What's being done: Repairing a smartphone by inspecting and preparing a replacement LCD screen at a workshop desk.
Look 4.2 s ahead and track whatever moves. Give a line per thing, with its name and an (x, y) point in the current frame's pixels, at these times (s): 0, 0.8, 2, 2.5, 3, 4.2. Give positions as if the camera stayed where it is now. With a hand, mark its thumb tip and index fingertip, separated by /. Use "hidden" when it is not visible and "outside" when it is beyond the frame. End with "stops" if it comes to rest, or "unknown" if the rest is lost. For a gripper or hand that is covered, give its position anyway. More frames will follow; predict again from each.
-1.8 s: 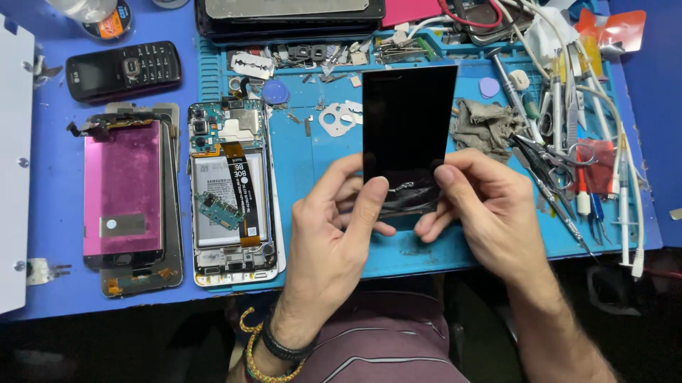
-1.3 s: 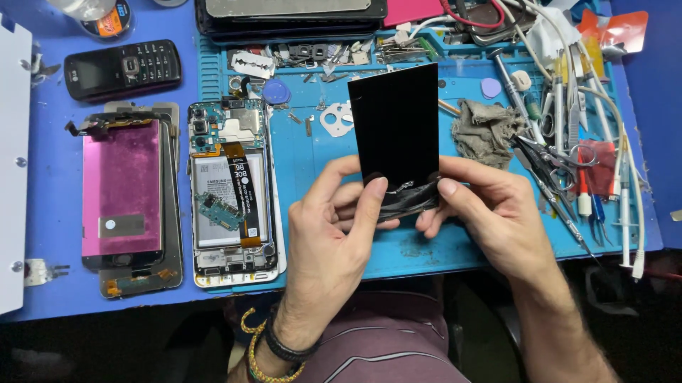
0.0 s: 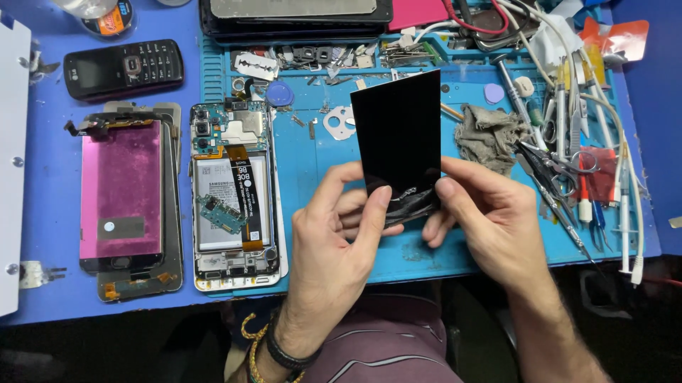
black LCD screen panel: (400, 147) (405, 151) (403, 157) (404, 156) (408, 159) (394, 184)
left hand: (389, 202)/(381, 175) (392, 203)/(379, 176) (393, 208)/(374, 198) (394, 210)/(378, 193) (398, 215)/(384, 198) (409, 227)/(406, 211)
right hand: (444, 190)/(433, 160) (435, 199)/(429, 157) (429, 204)/(431, 158) (428, 200)/(426, 164) (424, 200)/(426, 168) (435, 199)/(440, 163)

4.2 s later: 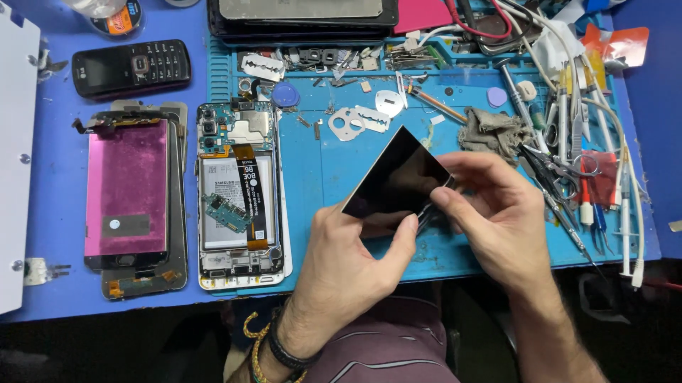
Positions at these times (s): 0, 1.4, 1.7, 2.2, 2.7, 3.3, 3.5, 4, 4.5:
black LCD screen panel: (396, 183) (390, 208) (391, 202) (392, 195) (393, 201) stops
left hand: (412, 225)/(408, 209) (402, 211)/(390, 226) (403, 211)/(398, 220) (403, 212)/(403, 210) (402, 215)/(398, 214) (398, 214)/(394, 206) stops
right hand: (438, 199)/(443, 162) (434, 191)/(432, 172) (449, 176)/(425, 165) (451, 173)/(431, 162) (446, 179)/(433, 166) (446, 177)/(433, 168) (454, 171)/(432, 164) (451, 173)/(430, 167) (447, 176)/(434, 170)

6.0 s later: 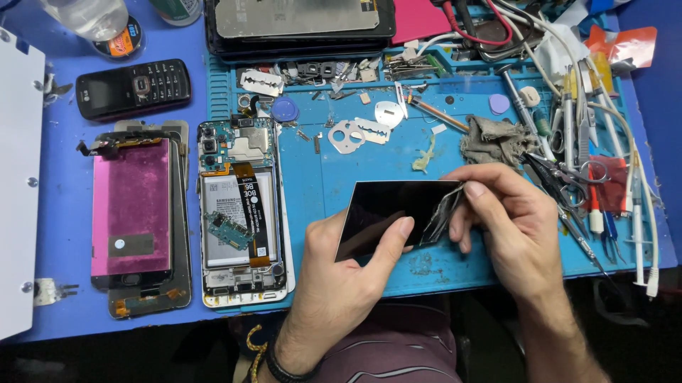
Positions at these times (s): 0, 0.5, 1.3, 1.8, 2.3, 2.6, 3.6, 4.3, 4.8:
black LCD screen panel: (397, 217) (400, 207) (395, 207) (395, 207) (397, 208) (395, 204) (395, 208) (391, 208) (388, 208)
left hand: (405, 228)/(401, 225) (403, 224)/(401, 219) (403, 224)/(400, 221) (401, 225)/(400, 221) (403, 225)/(401, 222) (402, 223)/(400, 214) (404, 227)/(403, 216) (401, 223)/(400, 212) (398, 220)/(393, 211)
right hand: (472, 189)/(450, 177) (475, 178)/(448, 167) (444, 191)/(437, 178) (437, 198)/(435, 174) (439, 199)/(436, 171) (440, 196)/(448, 155) (438, 205)/(442, 161) (443, 205)/(455, 164) (433, 213)/(452, 161)

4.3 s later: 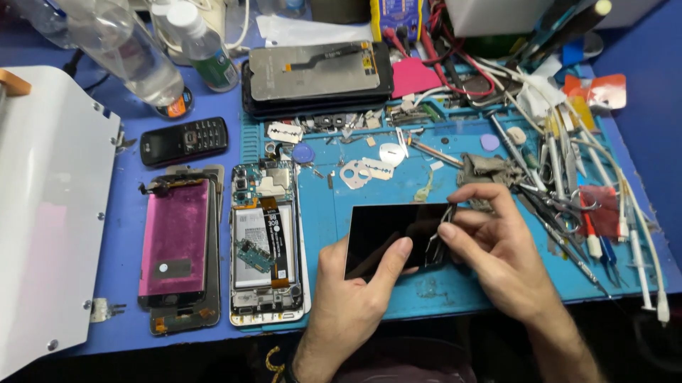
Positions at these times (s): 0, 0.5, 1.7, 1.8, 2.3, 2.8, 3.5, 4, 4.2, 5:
black LCD screen panel: (397, 238) (394, 238) (391, 236) (387, 233) (389, 233) (389, 235) (381, 232) stops
left hand: (405, 250)/(405, 241) (402, 248)/(398, 241) (397, 246)/(396, 236) (392, 244)/(391, 235) (397, 245)/(391, 232) (397, 247)/(393, 235) (393, 246)/(388, 231) (395, 246)/(396, 238) (395, 248)/(390, 243) (394, 246)/(389, 238)
right hand: (446, 236)/(455, 199) (438, 244)/(451, 196) (439, 250)/(460, 205) (440, 250)/(461, 198) (435, 250)/(454, 191) (431, 250)/(430, 208) (437, 238)/(430, 201) (435, 249)/(427, 199) (431, 254)/(429, 200) (428, 251)/(427, 210)

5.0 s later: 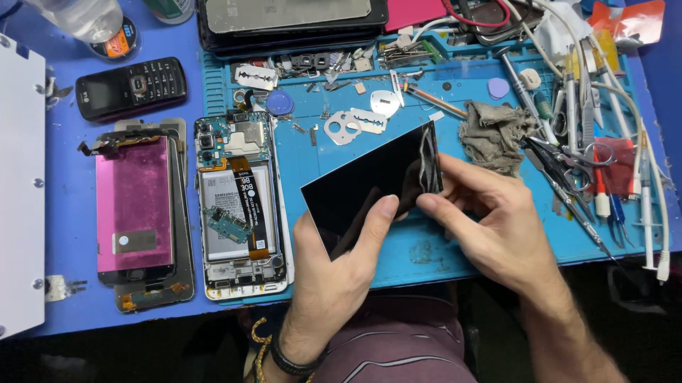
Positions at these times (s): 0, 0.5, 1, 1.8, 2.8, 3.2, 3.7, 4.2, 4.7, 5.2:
black LCD screen panel: (373, 188) (377, 189) (377, 189) (376, 189) (381, 191) (381, 192) (384, 194) (389, 198) (396, 203) (402, 209)
left hand: (390, 208)/(384, 197) (397, 215)/(391, 200) (398, 214)/(390, 208) (394, 212)/(391, 198) (399, 217)/(396, 198) (398, 219)/(396, 203) (402, 222)/(401, 205) (407, 226)/(407, 210) (408, 230)/(390, 219) (412, 233)/(406, 222)
right hand: (426, 209)/(428, 161) (423, 211)/(431, 161) (427, 213)/(433, 161) (441, 198)/(430, 158) (431, 201)/(429, 172) (449, 190)/(432, 170) (456, 179)/(434, 181) (448, 186)/(437, 193) (446, 190)/(441, 166) (447, 189)/(453, 184)

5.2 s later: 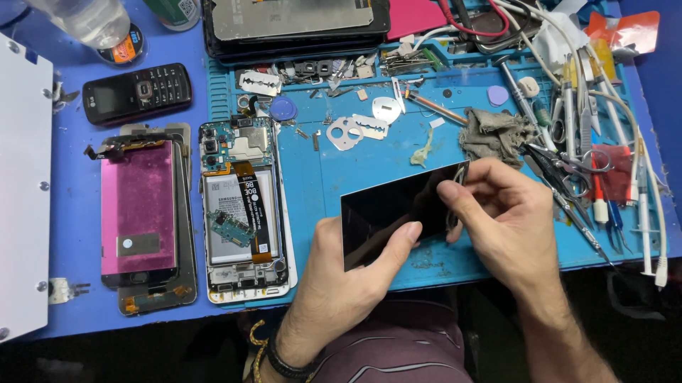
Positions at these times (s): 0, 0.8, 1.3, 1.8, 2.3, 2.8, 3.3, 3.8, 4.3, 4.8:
left hand: (411, 237)/(405, 227) (417, 239)/(404, 238) (414, 237)/(404, 240) (412, 236)/(400, 241) (413, 234)/(406, 232) (410, 234)/(401, 238) (411, 239)/(405, 242) (412, 237)/(409, 234) stops
right hand: (445, 194)/(451, 190) (472, 175)/(455, 193) (471, 175)/(453, 186) (466, 180)/(450, 186) (466, 175)/(447, 187) (459, 175)/(441, 192) (465, 173)/(451, 203) (475, 171)/(460, 204) (478, 174)/(433, 170) (476, 178)/(436, 173)

